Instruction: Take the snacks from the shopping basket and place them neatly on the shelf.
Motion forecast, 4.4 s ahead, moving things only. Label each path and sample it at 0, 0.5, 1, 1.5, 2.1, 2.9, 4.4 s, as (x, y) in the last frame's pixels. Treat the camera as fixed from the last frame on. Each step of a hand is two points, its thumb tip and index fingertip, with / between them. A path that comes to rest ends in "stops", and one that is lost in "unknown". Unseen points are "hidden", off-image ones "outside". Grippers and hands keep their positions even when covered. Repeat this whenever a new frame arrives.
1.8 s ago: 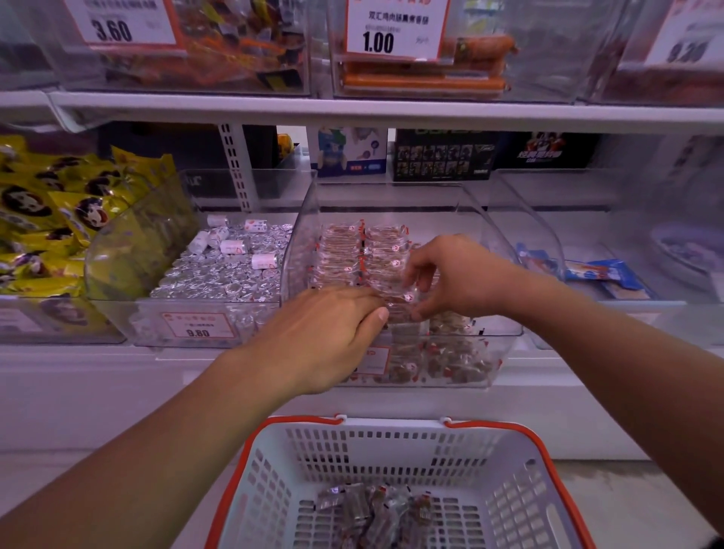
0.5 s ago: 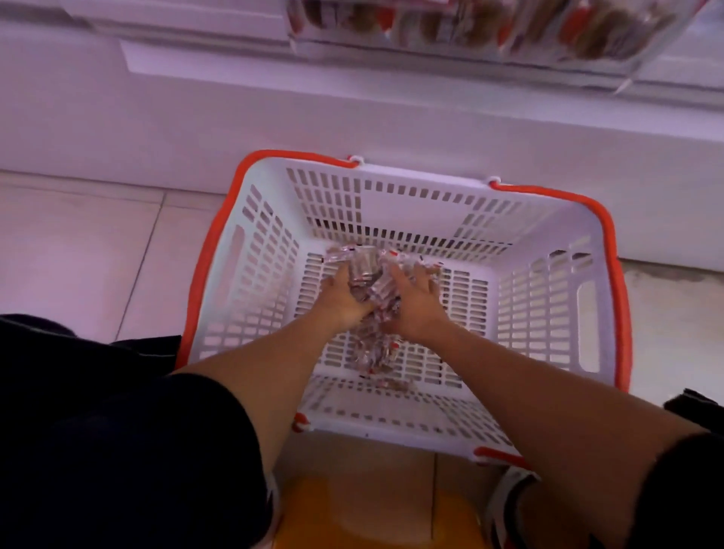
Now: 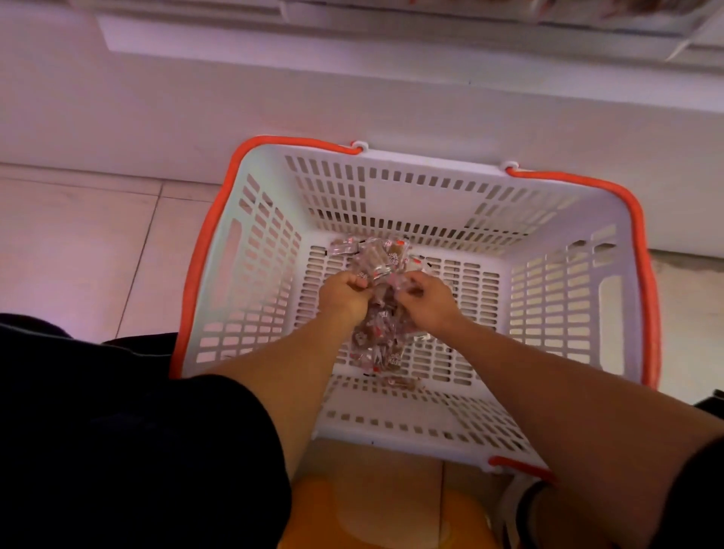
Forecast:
bunch of clear-wrapped brown snacks: (381, 285) (390, 293) (392, 296) (433, 151) hidden outside outside
left hand: (371, 292)/(367, 289) (388, 289)/(362, 270) (375, 290)/(369, 298) (407, 127)/(436, 163) unknown
right hand: (397, 292)/(399, 287) (410, 291)/(416, 308) (407, 295)/(409, 300) (485, 155)/(469, 128) unknown

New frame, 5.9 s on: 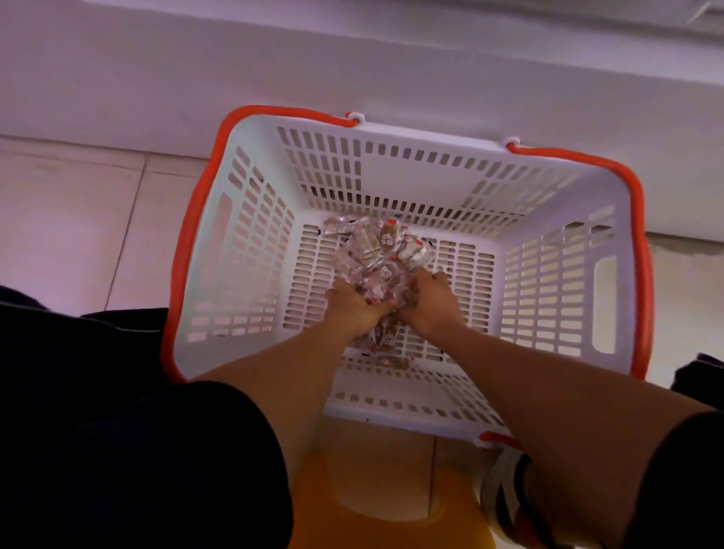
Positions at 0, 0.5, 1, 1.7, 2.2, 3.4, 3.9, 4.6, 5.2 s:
bunch of clear-wrapped brown snacks: (387, 290) (385, 295) (426, 203) hidden hidden hidden outside outside outside
left hand: (397, 300)/(350, 283) (362, 303)/(360, 297) (410, 193)/(405, 188) unknown
right hand: (394, 308)/(410, 279) (414, 302)/(416, 298) (469, 219)/(460, 203) unknown

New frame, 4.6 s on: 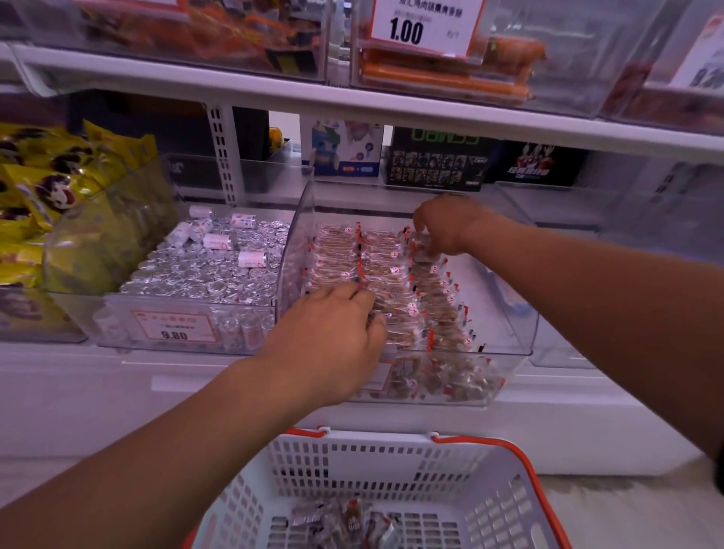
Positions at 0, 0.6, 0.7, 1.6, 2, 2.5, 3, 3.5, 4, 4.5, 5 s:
bunch of clear-wrapped brown snacks: hidden hidden hidden outside outside outside (370, 545) (384, 496) (394, 415) (381, 436) (385, 428)
left hand: (382, 309)/(374, 299) (388, 343)/(374, 359) (379, 434)/(353, 450) outside outside outside outside (370, 508)/(389, 497) (420, 431)/(412, 417) (402, 416)/(428, 415) (441, 520)/(437, 466)
right hand: (429, 250)/(422, 227) (428, 207)/(422, 206) (459, 255)/(445, 256) outside outside outside (364, 526)/(357, 521) (399, 496)/(385, 479) (417, 386)/(401, 397) (406, 423)/(415, 401) (407, 456)/(374, 372)

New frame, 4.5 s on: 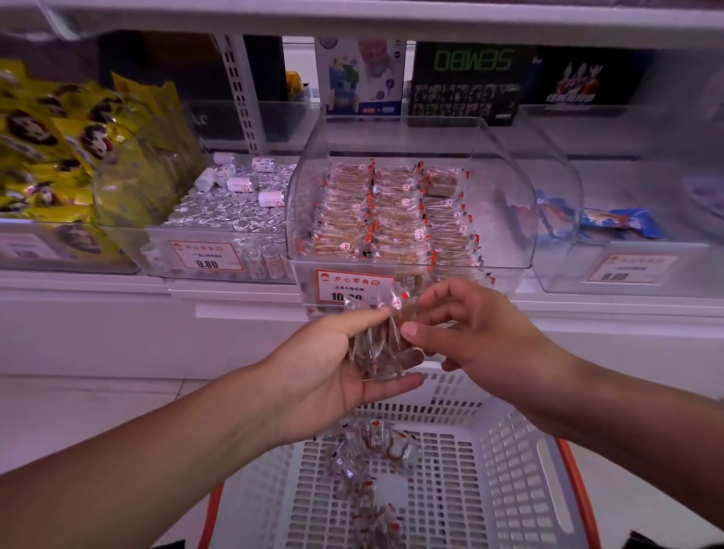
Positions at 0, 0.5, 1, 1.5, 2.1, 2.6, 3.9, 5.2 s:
bunch of clear-wrapped brown snacks: (381, 337) (382, 327) (421, 288) (465, 184) (438, 182) (439, 191) (439, 199) (439, 199)
left hand: (397, 315)/(424, 321) (425, 393)/(425, 355) (404, 235)/(426, 277) (368, 231)/(374, 212) (360, 240)/(362, 238) (372, 241)/(371, 217) (282, 510)/(273, 469) (364, 512)/(358, 512)
right hand: (402, 325)/(412, 308) (401, 350)/(371, 277) (427, 319)/(420, 273) (468, 207)/(467, 176) (440, 189)/(451, 171) (462, 198)/(455, 180) outside/(374, 469) (403, 465)/(404, 467)

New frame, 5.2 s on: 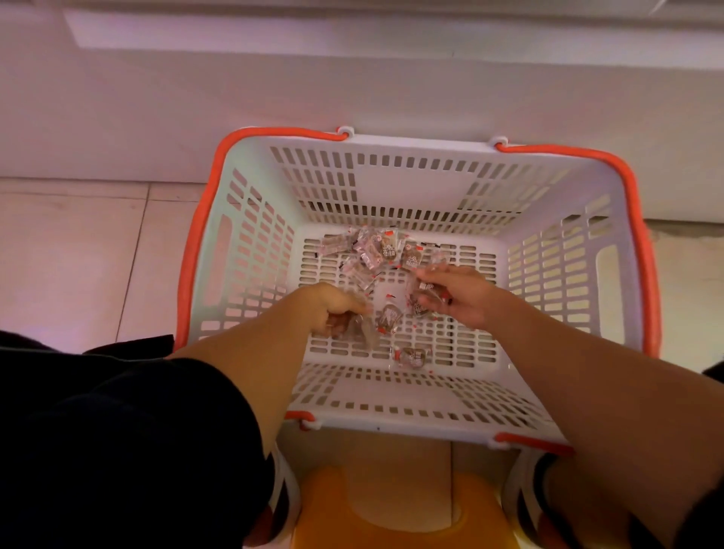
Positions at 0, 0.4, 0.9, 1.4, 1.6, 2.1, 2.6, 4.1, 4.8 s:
bunch of clear-wrapped brown snacks: (390, 308) (387, 304) (383, 293) (458, 62) hidden hidden hidden hidden hidden
left hand: (370, 317)/(363, 317) (362, 321)/(348, 287) (357, 313)/(352, 282) (395, 108)/(399, 87) unknown
right hand: (416, 275)/(416, 277) (412, 292)/(409, 300) (405, 296)/(403, 289) (551, 60)/(488, 52) unknown

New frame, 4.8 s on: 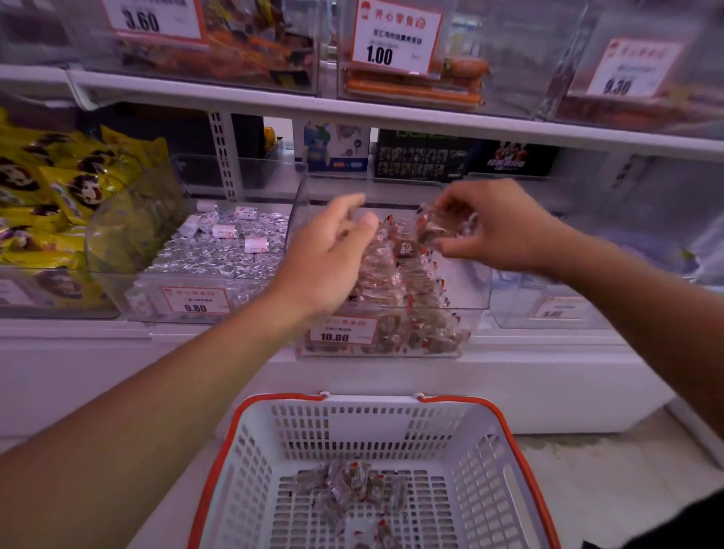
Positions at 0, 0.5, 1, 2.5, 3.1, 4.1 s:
bunch of clear-wrapped brown snacks: (441, 225) (410, 244) (407, 248) hidden hidden hidden
bunch of clear-wrapped brown snacks: hidden hidden hidden (347, 484) (356, 498) (372, 432)
left hand: (373, 215)/(372, 192) (364, 280)/(368, 253) (363, 277)/(359, 280) (336, 501)/(300, 447) (340, 529)/(325, 493) (355, 451)/(372, 426)
right hand: (430, 247)/(434, 222) (415, 261)/(409, 240) (418, 253)/(408, 241) outside/(378, 479) (380, 539)/(375, 486) (397, 439)/(390, 425)

